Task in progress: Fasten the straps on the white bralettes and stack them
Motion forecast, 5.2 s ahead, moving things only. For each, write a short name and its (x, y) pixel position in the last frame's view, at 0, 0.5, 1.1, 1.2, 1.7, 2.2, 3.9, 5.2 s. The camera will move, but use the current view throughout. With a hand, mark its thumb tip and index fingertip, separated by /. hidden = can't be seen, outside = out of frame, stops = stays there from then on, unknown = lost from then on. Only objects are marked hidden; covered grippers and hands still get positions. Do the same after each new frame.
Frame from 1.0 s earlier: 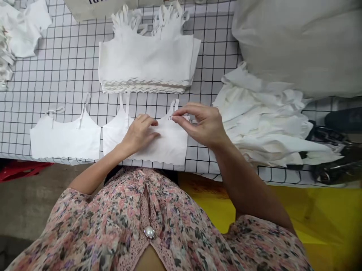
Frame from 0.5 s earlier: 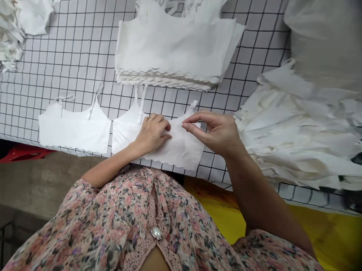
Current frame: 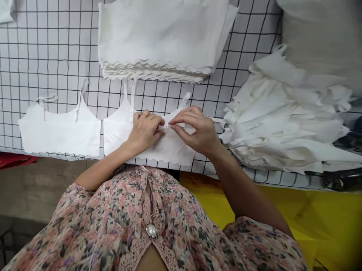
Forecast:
white bralette with thin straps: (150, 143) (149, 143) (149, 144) (149, 143) (150, 143) (149, 143) (148, 139) (149, 134)
left hand: (161, 130)/(161, 126) (167, 130)/(162, 132) (167, 130)/(162, 132) (167, 130)/(162, 132) (166, 130)/(163, 133) (166, 131)/(163, 133) (166, 129)/(162, 129) (133, 147)/(120, 124)
right hand: (171, 124)/(169, 127) (167, 126)/(169, 128) (164, 129)/(168, 130) (164, 129)/(168, 130) (166, 128)/(169, 130) (165, 130)/(169, 131) (182, 78)/(185, 85) (172, 152)/(192, 131)

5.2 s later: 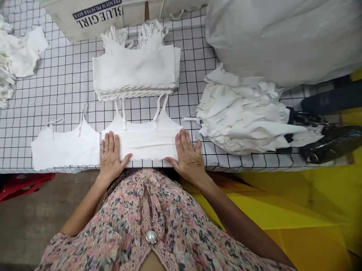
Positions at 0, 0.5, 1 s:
left hand: (131, 155)/(117, 135) (135, 150)/(126, 131) (160, 147)/(158, 127)
right hand: (166, 155)/(177, 133) (160, 142)/(164, 122) (163, 91)/(160, 94)

